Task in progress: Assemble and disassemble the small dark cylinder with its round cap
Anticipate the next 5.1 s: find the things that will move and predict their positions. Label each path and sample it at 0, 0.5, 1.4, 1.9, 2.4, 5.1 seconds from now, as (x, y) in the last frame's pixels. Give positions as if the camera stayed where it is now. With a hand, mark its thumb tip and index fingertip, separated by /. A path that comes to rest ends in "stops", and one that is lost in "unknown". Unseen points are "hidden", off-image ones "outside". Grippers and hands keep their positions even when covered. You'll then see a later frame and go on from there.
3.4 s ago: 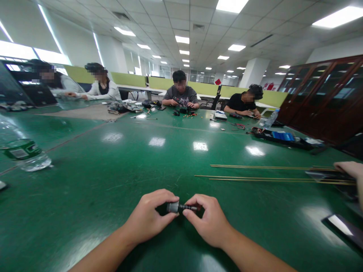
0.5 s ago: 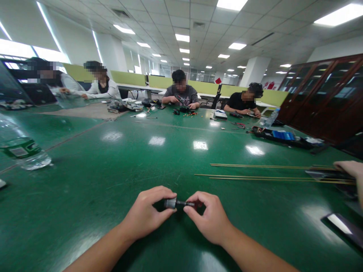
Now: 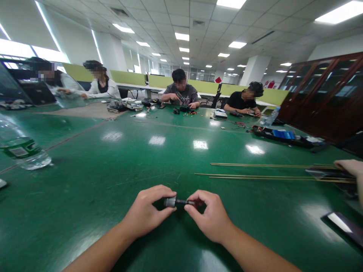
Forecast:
small dark cylinder with round grey cap: (174, 202) (173, 201) (172, 200) (171, 199) (171, 198) outside
small metal coil spring: (189, 202) (189, 202) (190, 201) (190, 200) (191, 200) (189, 213)
left hand: (173, 206)/(176, 196) (172, 206)/(175, 195) (170, 204)/(174, 194) (169, 203)/(173, 193) (169, 202)/(173, 192) (148, 233)/(152, 204)

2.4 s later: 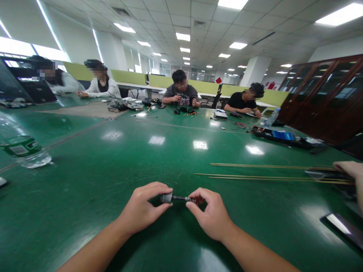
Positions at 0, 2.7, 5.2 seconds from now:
small dark cylinder with round grey cap: (171, 198) outside hidden
small metal coil spring: (191, 199) (189, 213) hidden
left hand: (169, 202)/(172, 192) (148, 232)/(152, 203) unknown
right hand: (190, 203)/(190, 202) (186, 216)/(188, 219) (180, 241)/(173, 230)

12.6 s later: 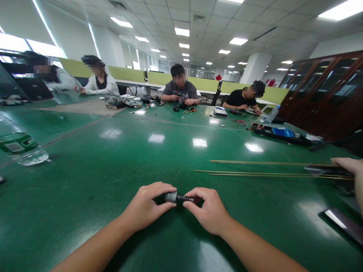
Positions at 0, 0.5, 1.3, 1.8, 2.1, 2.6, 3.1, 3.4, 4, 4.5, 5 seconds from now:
left hand: (174, 203)/(177, 192) (173, 203)/(177, 192) (172, 202)/(175, 191) (172, 201)/(176, 190) (171, 201)/(175, 190) (171, 200)/(175, 189) (170, 200)/(174, 188) (170, 199)/(173, 188) stops

